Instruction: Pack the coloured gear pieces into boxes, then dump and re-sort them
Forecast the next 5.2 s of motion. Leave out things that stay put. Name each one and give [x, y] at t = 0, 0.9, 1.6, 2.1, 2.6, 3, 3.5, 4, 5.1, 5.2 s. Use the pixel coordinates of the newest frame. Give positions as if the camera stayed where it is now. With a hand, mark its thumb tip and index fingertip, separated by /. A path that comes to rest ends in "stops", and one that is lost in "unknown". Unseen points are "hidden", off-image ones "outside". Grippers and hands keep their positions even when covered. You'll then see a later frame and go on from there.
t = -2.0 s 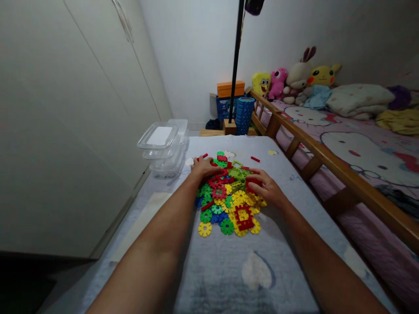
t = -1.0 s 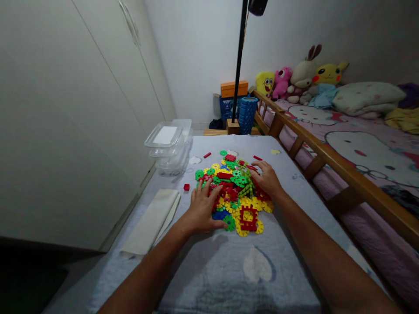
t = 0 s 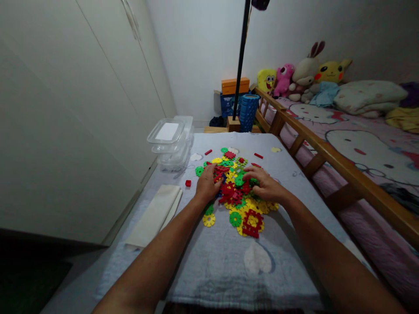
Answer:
left hand: [220, 178]/[218, 165] [232, 187]/[224, 171] [228, 231]/[220, 183] [232, 192]/[228, 167] [221, 174]/[213, 160] [219, 175]/[204, 160] [231, 186]/[219, 156] [228, 173]/[216, 154] [231, 209]/[223, 172] [231, 201]/[224, 170]
right hand: [254, 188]/[241, 181] [242, 204]/[247, 173] [241, 190]/[249, 167] [241, 189]/[243, 168] unknown

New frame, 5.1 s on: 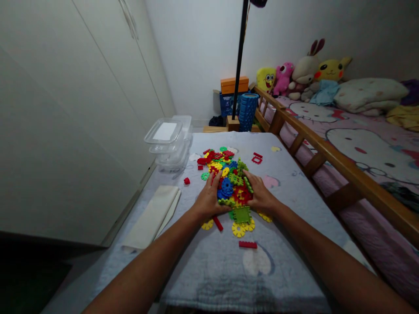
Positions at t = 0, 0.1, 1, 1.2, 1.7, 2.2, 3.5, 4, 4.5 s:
left hand: [230, 210]/[221, 172] [230, 202]/[223, 170] [220, 153]/[216, 153] [217, 151]/[210, 151] [235, 170]/[233, 165] [223, 151]/[221, 149] [242, 188]/[241, 170] [218, 233]/[213, 186] [227, 203]/[215, 173]
right hand: [240, 201]/[241, 171] [238, 197]/[238, 171] [252, 161]/[252, 158] [260, 161]/[258, 159] [256, 162]/[252, 162] [265, 158]/[261, 160] [254, 163]/[253, 164] [251, 155]/[250, 154] unknown

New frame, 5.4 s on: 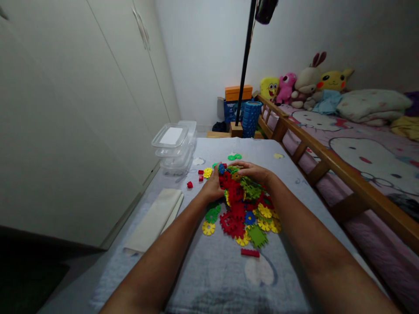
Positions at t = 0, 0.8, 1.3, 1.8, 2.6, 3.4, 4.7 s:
pile of coloured gear pieces: [240, 199] [241, 203] [239, 207] [236, 203] [232, 192] [231, 192] [229, 182]
right hand: [237, 175]/[230, 168] [257, 214]/[261, 187] [247, 191]/[247, 174] [251, 187]/[249, 172] [235, 200]/[237, 180] [246, 244]/[243, 201] [233, 190]/[240, 173]

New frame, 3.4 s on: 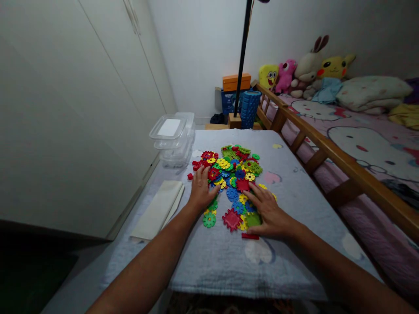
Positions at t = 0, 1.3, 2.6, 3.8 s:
pile of coloured gear pieces: [231, 181] [229, 173] [231, 168] [236, 181]
left hand: [219, 185]/[211, 167] [228, 198]/[223, 177] [226, 155]/[221, 139] [231, 158]/[224, 152]
right hand: [246, 229]/[243, 190] [233, 180]/[239, 163] [235, 145]/[237, 145] [242, 181]/[239, 171]

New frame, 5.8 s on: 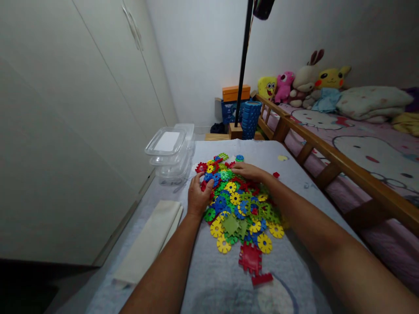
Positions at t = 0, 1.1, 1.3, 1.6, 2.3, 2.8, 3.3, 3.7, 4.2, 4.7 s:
pile of coloured gear pieces: [238, 203] [236, 206] [233, 209] [233, 210] [236, 207] [240, 207] [237, 208] stops
left hand: [211, 180]/[205, 174] [201, 177]/[201, 173] [197, 176]/[198, 173] [198, 176]/[197, 173] [208, 179]/[211, 179] stops
right hand: [229, 172]/[230, 173] [217, 173]/[219, 174] [205, 171]/[205, 162] [205, 181]/[204, 174] [233, 166]/[231, 168] [272, 169]/[270, 167] [251, 175]/[247, 170] [257, 204]/[260, 186] [247, 230]/[251, 191] [235, 257]/[231, 214]

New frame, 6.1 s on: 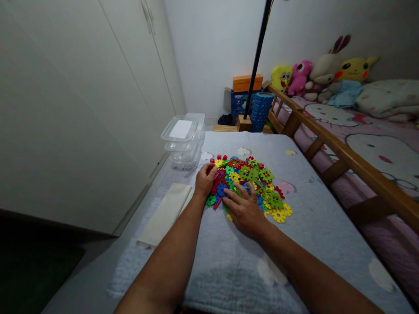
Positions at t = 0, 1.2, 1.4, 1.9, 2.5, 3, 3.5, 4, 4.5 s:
lime green square gear piece: hidden hidden hidden hidden [249, 182] [249, 182] [242, 185] [249, 173] [277, 149]
right hand: [228, 208]/[221, 202] [234, 206]/[232, 203] [244, 195]/[242, 194] [259, 183]/[256, 174] [266, 182]/[264, 177] [260, 181]/[257, 180] [250, 187]/[246, 182] [256, 172]/[256, 170] [283, 151]/[283, 149]

